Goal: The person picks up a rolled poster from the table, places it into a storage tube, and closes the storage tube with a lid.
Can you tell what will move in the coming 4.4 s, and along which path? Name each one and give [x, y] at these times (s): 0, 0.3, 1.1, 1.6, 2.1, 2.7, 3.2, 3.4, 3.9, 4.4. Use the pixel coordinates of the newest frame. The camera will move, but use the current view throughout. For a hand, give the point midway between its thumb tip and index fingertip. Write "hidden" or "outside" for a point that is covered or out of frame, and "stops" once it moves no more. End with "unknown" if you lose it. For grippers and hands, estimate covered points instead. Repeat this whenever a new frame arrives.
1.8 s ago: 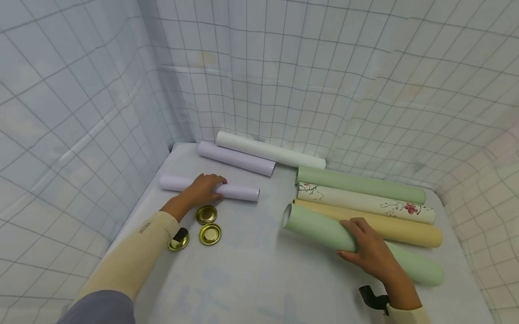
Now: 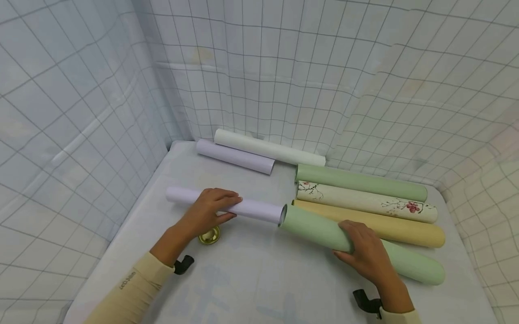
lavender rolled poster: [225, 203] [229, 205] [237, 205] [241, 206] [236, 210] [238, 210] [254, 214] [261, 215] [265, 215] [260, 214]
left hand: [230, 209] [235, 211] [252, 214] [255, 216] [244, 215] [226, 212] [243, 215] [251, 217] [256, 218] [227, 208]

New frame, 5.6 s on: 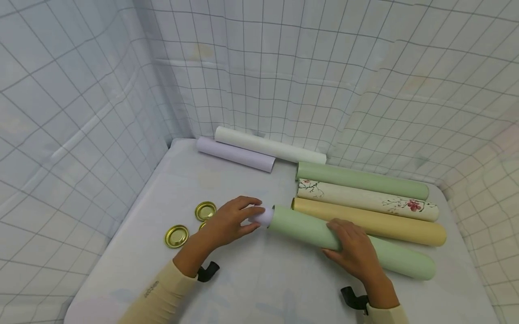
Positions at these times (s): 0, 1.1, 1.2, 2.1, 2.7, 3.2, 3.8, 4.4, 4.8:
gold metal lid: [206, 228] [206, 228] [206, 228] [206, 228] [210, 230] [210, 231] [224, 224] [252, 219] [260, 219]
left hand: [253, 218] [256, 219] [258, 220] [222, 218] [210, 233] [209, 233] [223, 227] [248, 221] [253, 220]

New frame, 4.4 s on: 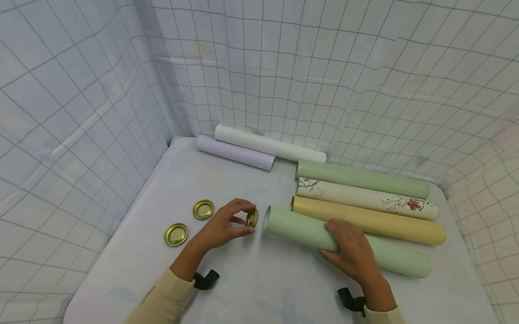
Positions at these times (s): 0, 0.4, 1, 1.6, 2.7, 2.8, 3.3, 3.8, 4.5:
light green storage tube: [347, 241] [342, 242] [341, 241] [336, 242] [335, 248] [337, 246] [360, 238] [363, 236] [372, 243]
gold metal lid: [251, 218] [259, 218] [261, 221] [259, 223] [260, 229] [263, 230] [289, 223] stops
left hand: [247, 220] [252, 219] [255, 222] [254, 225] [255, 231] [254, 230] [235, 220] [224, 215] [209, 207]
right hand: [314, 238] [312, 239] [310, 240] [308, 241] [308, 245] [312, 245] [334, 239] [337, 234] [353, 193]

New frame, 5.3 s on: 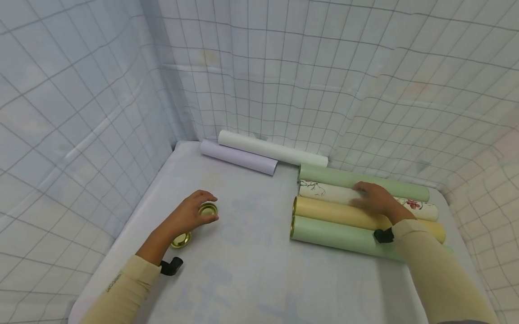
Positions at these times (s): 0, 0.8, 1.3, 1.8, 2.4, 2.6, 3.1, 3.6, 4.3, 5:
gold metal lid: [208, 212] [207, 212] [207, 212] [209, 212] [210, 213] [212, 212] [230, 204] [250, 211] [266, 223] [254, 221]
white floral storage tube: [368, 200] [366, 199] [372, 190] [384, 205] [386, 235] [384, 240] [373, 238] [360, 237] [347, 237] [345, 237]
left hand: [210, 210] [206, 211] [206, 211] [208, 211] [208, 212] [211, 210] [229, 204] [246, 212] [261, 224] [250, 222]
right hand: [341, 194] [334, 193] [338, 185] [350, 198] [352, 227] [350, 232] [346, 235] [333, 235] [322, 237] [322, 237]

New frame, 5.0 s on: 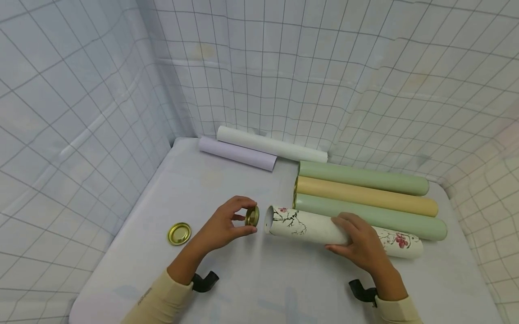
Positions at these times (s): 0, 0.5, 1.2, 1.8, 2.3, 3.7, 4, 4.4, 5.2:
gold metal lid: [252, 217] [221, 222] [208, 219] stops
lavender rolled poster: [238, 154] [238, 154] [238, 154] [237, 156] [234, 161] [229, 173] [225, 172] [220, 182] [216, 196]
left hand: [248, 218] [219, 225] [224, 182] [235, 160] [236, 163] [233, 174] [226, 176] [218, 187] [220, 203]

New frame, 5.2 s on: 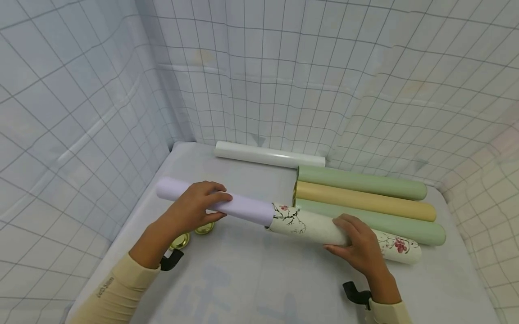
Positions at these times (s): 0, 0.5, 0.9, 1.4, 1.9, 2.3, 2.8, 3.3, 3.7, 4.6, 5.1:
lavender rolled poster: [215, 202] [212, 199] [218, 201] [230, 205] [232, 207] [222, 206] [240, 212] [246, 212] [245, 211] [253, 215] [254, 216]
left hand: [219, 208] [217, 208] [229, 212] [246, 218] [242, 217] [222, 212] [241, 218] [227, 209] [211, 209] [243, 218] [235, 214]

